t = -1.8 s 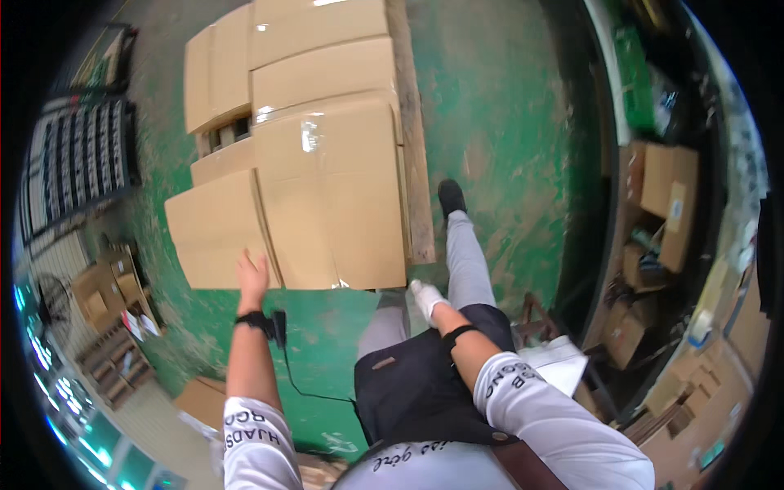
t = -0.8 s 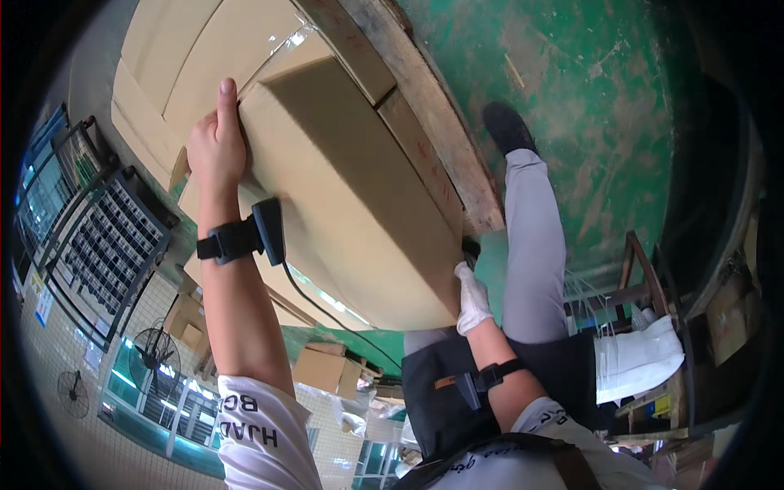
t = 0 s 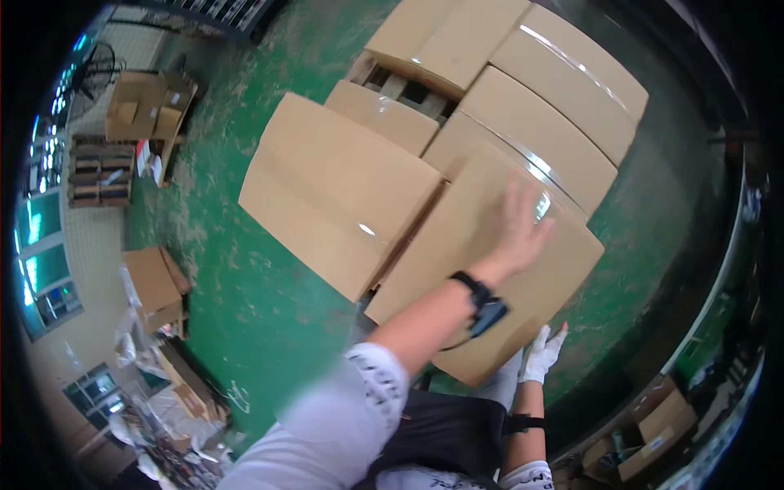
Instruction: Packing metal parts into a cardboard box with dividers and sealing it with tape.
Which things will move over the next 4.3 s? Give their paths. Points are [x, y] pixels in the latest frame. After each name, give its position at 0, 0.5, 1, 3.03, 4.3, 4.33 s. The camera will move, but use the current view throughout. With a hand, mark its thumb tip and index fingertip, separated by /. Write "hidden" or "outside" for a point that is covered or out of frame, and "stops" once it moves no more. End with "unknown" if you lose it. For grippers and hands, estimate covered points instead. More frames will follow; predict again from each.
sealed cardboard box: [490, 260] [442, 308] [442, 308] hidden hidden hidden
left hand: [548, 217]/[533, 180] [271, 165]/[270, 170] [275, 171]/[270, 172] [178, 375]/[183, 372] [178, 469]/[178, 471] [178, 472]/[179, 474]
right hand: [546, 328]/[566, 323] [469, 186]/[488, 160] [460, 170]/[485, 160] [176, 245]/[183, 239] [177, 341]/[180, 335] [178, 353]/[180, 348]

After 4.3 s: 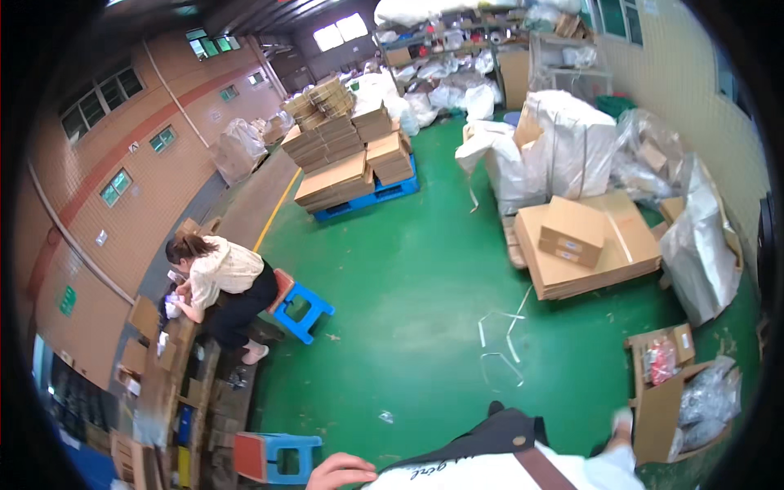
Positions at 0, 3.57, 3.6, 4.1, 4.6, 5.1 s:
bundle of flattened cartons: [332, 179] [292, 151] [292, 150] [302, 149] [315, 157] [338, 204]
left hand: outside/[377, 470] [298, 190]/[307, 198] [301, 191]/[309, 196] [329, 222]/[334, 221] [369, 259]/[372, 259] [467, 328]/[462, 334]
right hand: [608, 414]/[609, 415] [308, 170]/[311, 170] [310, 167]/[313, 167] [326, 140]/[332, 138] [333, 155]/[339, 154] [312, 217]/[319, 209]

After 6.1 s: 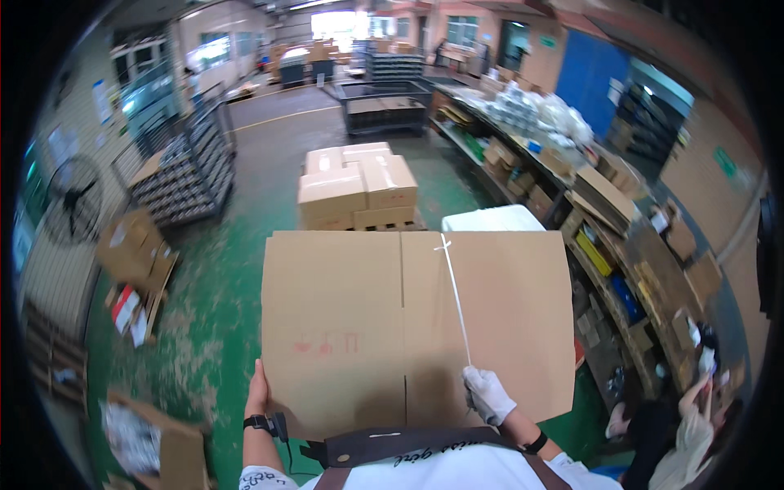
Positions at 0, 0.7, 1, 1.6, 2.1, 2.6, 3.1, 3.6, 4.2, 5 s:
bundle of flattened cartons: [414, 331] [451, 188] [485, 192] [504, 207] [518, 207] [514, 208] [513, 212] [520, 203] stops
left hand: [256, 360]/[271, 363] [388, 156]/[385, 168] [457, 158]/[453, 160] [513, 191]/[516, 195] [531, 197]/[536, 200] [515, 189]/[524, 193] [510, 149]/[510, 145] [508, 149]/[515, 147] [523, 159]/[533, 159] [534, 161]/[535, 161]
right hand: [465, 366]/[467, 387] [475, 206]/[472, 212] [493, 207]/[485, 209] [481, 210]/[474, 205] [495, 209]/[491, 203] [497, 215]/[492, 210] [504, 205]/[505, 211] [526, 152]/[532, 158] [551, 171]/[549, 176] [533, 171]/[531, 175]

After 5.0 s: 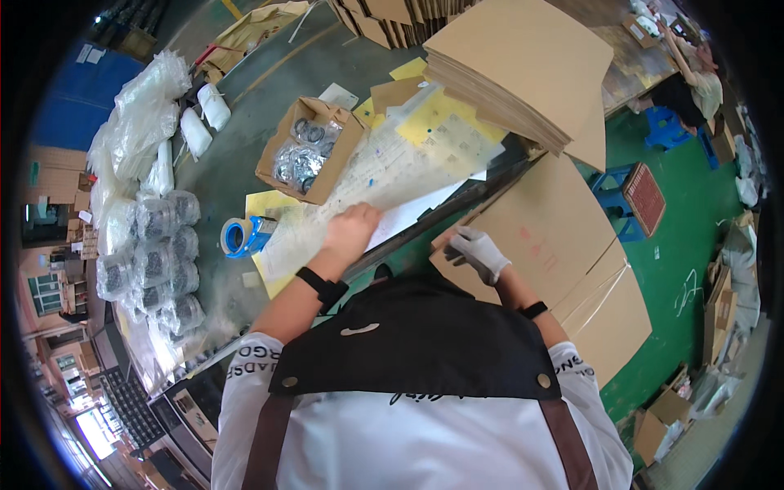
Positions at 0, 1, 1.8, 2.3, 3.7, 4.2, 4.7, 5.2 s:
large worn paper sheet: [380, 178] [388, 167] [387, 169] [381, 194] [371, 190] stops
small knife blade: hidden hidden hidden [523, 354] [702, 344] [453, 254] hidden hidden
left hand: [381, 224]/[373, 217] [326, 223]/[329, 215] [339, 232]/[340, 220] [365, 261]/[359, 217] [437, 260]/[429, 248] [382, 232]/[375, 214] [389, 246]/[395, 222] [458, 244]/[446, 220]
right hand: [449, 239]/[443, 238] [390, 220]/[385, 214] [368, 229]/[375, 232] [517, 360]/[513, 359] [695, 342]/[688, 340] [460, 275]/[460, 274] [465, 216]/[468, 207] [560, 415]/[560, 421]

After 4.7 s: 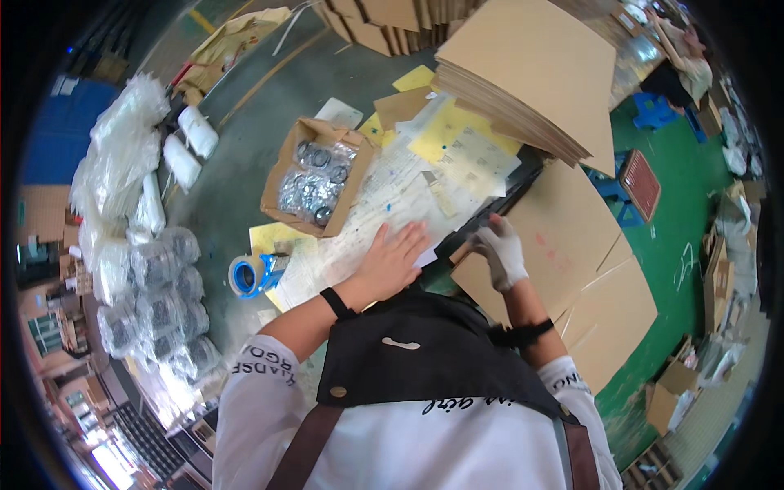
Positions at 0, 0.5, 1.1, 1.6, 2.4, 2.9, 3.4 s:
single foldable carton with red marks: hidden [565, 284] [563, 290] [556, 289] [613, 390] [642, 401] [669, 381]
left hand: [409, 271]/[412, 245] [472, 255]/[456, 231] [452, 259]/[429, 267] [462, 213]/[440, 209] [509, 210]/[507, 164] [648, 323]/[606, 236] [679, 372]/[705, 283]
right hand: [482, 232]/[482, 220] [580, 399]/[580, 403] [601, 386]/[591, 393] [589, 383]/[579, 390] [639, 474]/[647, 456] [647, 452]/[651, 436] [690, 438]/[695, 428]

